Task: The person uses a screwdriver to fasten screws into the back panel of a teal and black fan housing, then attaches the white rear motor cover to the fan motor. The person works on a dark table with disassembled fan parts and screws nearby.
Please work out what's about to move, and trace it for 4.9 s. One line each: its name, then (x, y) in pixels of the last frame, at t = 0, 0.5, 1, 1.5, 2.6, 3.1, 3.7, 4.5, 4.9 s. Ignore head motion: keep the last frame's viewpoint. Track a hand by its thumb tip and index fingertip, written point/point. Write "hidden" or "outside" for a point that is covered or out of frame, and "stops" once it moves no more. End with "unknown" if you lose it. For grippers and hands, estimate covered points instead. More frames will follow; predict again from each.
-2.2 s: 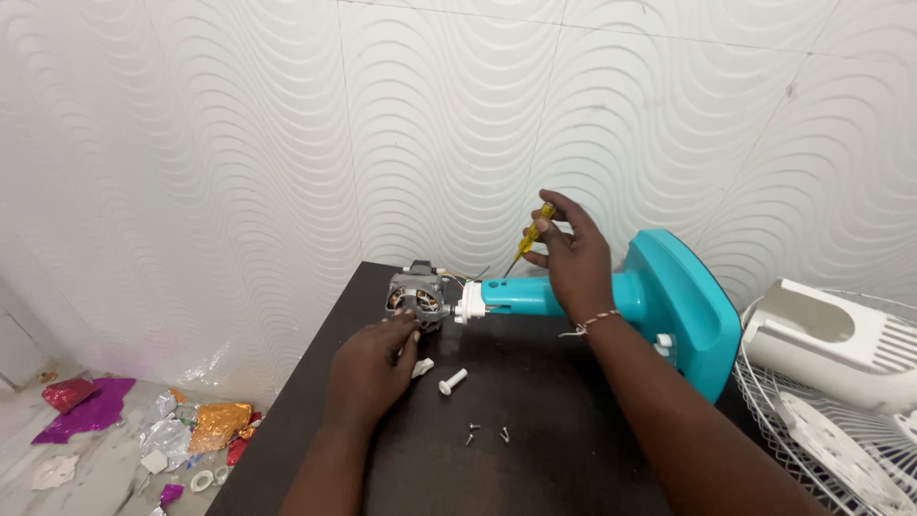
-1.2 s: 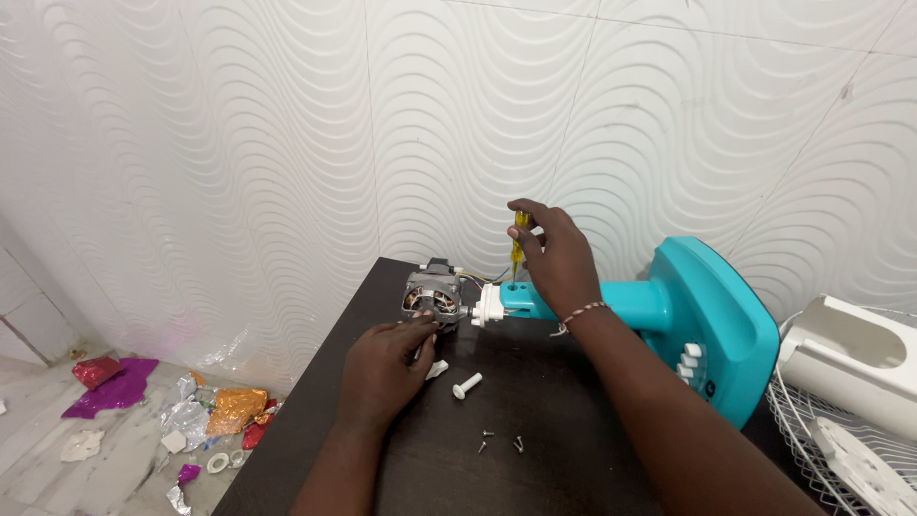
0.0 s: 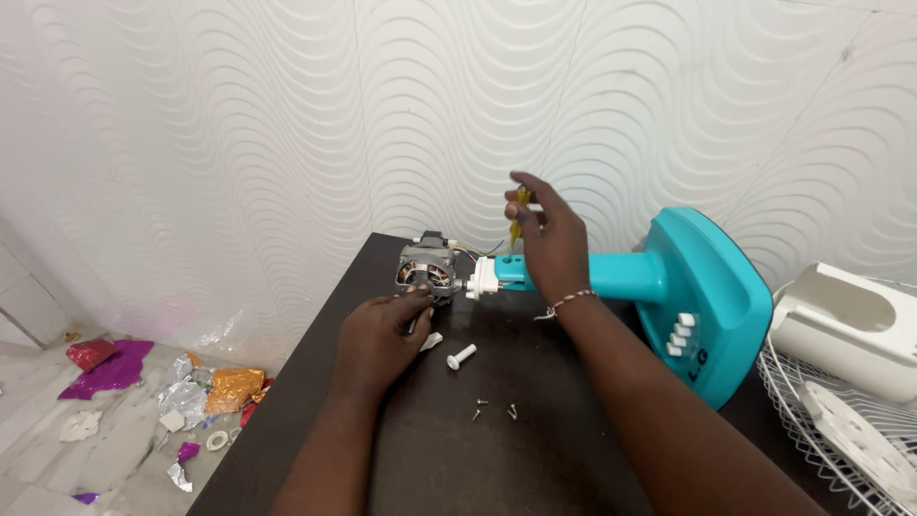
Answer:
yellow screwdriver: (516, 224) (539, 308) (531, 342) (532, 342) (552, 335) stops
teal fan base with stand: (676, 290) (676, 290) (676, 290) (676, 290) (684, 295) (689, 291) (700, 279) (683, 257) (683, 259)
metal fan motor: (427, 269) (427, 269) (427, 269) (427, 269) (433, 278) (441, 274) stops
left hand: (429, 312)/(428, 296) (425, 313)/(427, 294) (421, 320)/(426, 292) (418, 323)/(435, 291) (440, 231)/(445, 209) (444, 215)/(452, 211) (441, 212)/(447, 212) (445, 215)/(454, 220) (445, 221)/(454, 224)
right hand: (512, 203)/(513, 170) (522, 305)/(521, 278) (516, 349)/(506, 333) (516, 351)/(506, 335) (603, 288)/(597, 292) (617, 286)/(622, 275) (621, 274)/(622, 271) (624, 259)/(606, 281) (624, 259)/(607, 285)

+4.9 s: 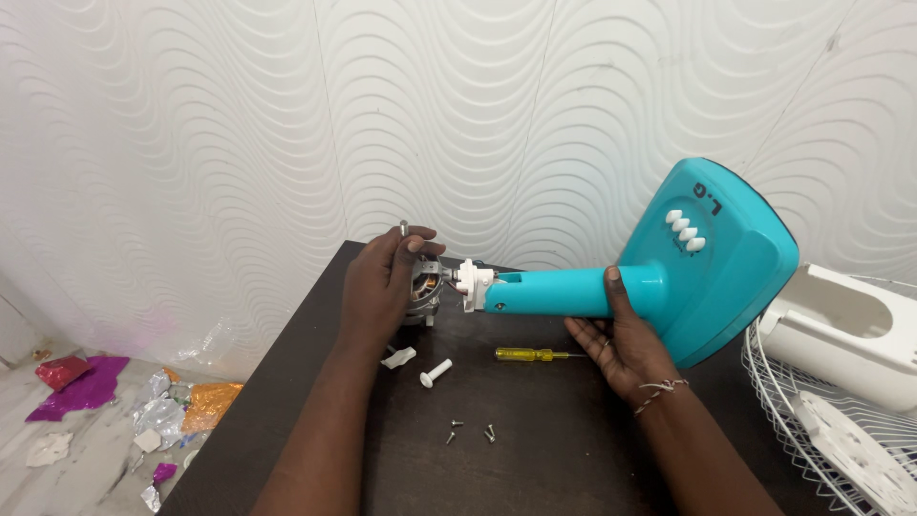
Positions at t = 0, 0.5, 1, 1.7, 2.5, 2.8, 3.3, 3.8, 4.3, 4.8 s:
teal fan base with stand: (675, 272) (677, 275) (678, 277) (673, 276) (700, 290) stops
metal fan motor: (421, 288) (422, 292) (419, 291) (415, 285) (405, 281) stops
white cup-shaped motor housing: (844, 331) (844, 331) (844, 331) (844, 331) (844, 331) (894, 346) (870, 328) (869, 333) (914, 276) (669, 345)
left hand: (417, 233)/(429, 236) (417, 217)/(427, 241) (437, 255)/(425, 234) (425, 256)/(419, 240) (412, 257)/(407, 243) (408, 254)/(405, 242) (405, 252)/(405, 238) (407, 252)/(405, 239) stops
right hand: (612, 272)/(595, 298) (614, 274)/(595, 295) (616, 276)/(599, 296) (601, 303)/(590, 318) (663, 315)/(661, 309) (758, 320)/(769, 293) (786, 345)/(799, 306) (846, 347)/(826, 318) outside (736, 438)/(713, 387)

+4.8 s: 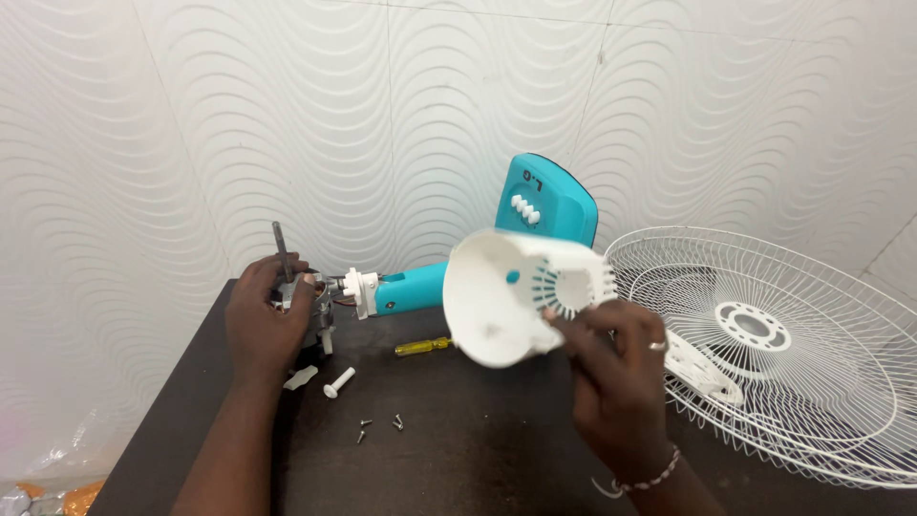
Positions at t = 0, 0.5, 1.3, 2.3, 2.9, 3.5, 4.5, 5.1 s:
metal fan motor: (307, 302) (305, 301) (302, 298) (308, 299) (333, 309) (331, 315) (332, 303) (342, 307)
white cup-shaped motor housing: (523, 297) (637, 252) (640, 284) stops
round white slotted motor cover: (701, 368) (701, 368) (679, 357) (640, 328) (502, 349) (394, 313) (324, 278) (325, 288)
left hand: (308, 278)/(302, 265) (309, 278)/(302, 265) (302, 276)/(299, 263) (314, 281)/(303, 262) (357, 334)/(326, 279) (357, 345)/(309, 279) (358, 320)/(322, 270) (351, 323)/(317, 282)
right hand: (584, 356)/(557, 319) (649, 310)/(637, 286) (699, 317)/(701, 287) (660, 314)/(684, 308) (534, 339)/(538, 341) (460, 291)/(434, 295) (376, 297)/(368, 286) (368, 300)/(373, 298)

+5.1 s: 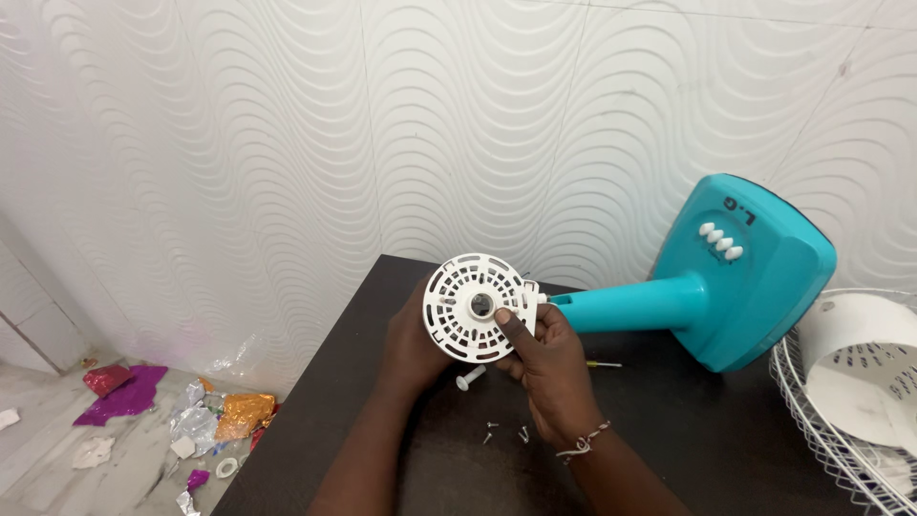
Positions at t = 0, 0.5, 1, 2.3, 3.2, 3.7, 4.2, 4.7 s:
left hand: (480, 327)/(452, 277) (446, 319)/(447, 275) (459, 299)/(447, 283) (458, 300)/(450, 279) (457, 295)/(449, 277) stops
right hand: (504, 310)/(507, 306) (497, 309)/(511, 314) (490, 319)/(525, 296) (498, 318)/(526, 281) (500, 318)/(528, 279) (511, 318)/(525, 287) (505, 321)/(523, 292) (446, 366)/(473, 285)

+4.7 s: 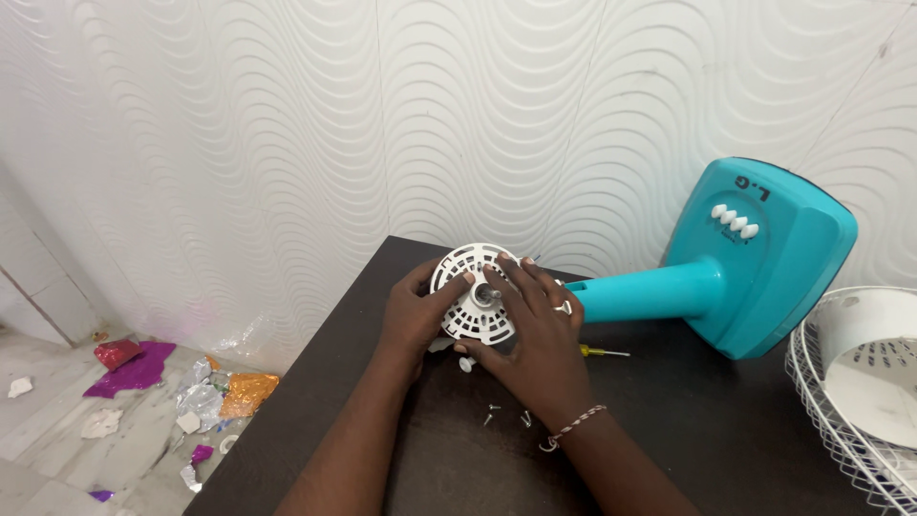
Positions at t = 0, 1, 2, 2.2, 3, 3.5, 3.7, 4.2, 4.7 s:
right hand: (456, 351)/(486, 271) (461, 356)/(489, 276) (462, 354)/(524, 259) (467, 357)/(529, 256) stops

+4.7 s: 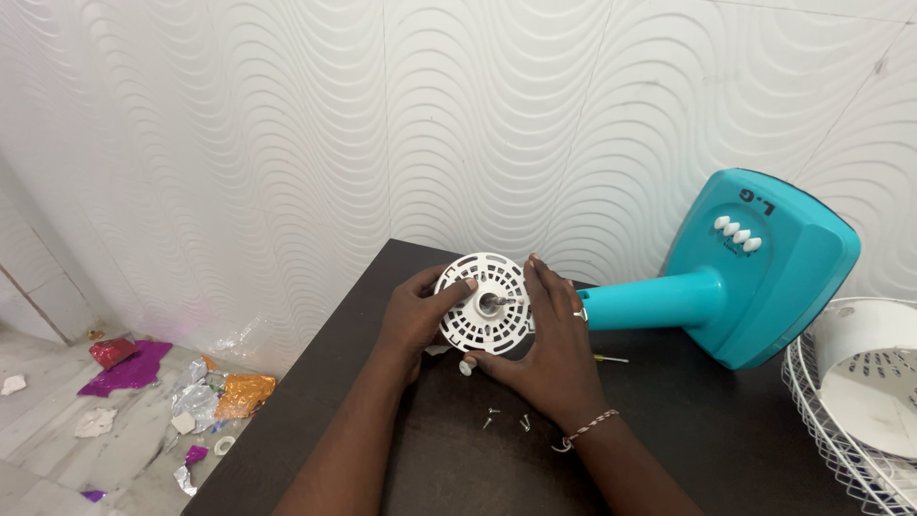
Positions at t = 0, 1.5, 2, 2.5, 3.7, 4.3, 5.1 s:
small metal screw: (524, 424) (524, 424) (524, 424) (522, 423) (537, 294) (481, 277) (483, 274)
right hand: (469, 364)/(533, 262) (469, 365)/(532, 262) (532, 332)/(549, 274) (541, 421)/(517, 406) (544, 298)/(539, 292) (487, 279)/(506, 273) (487, 280)/(499, 273)

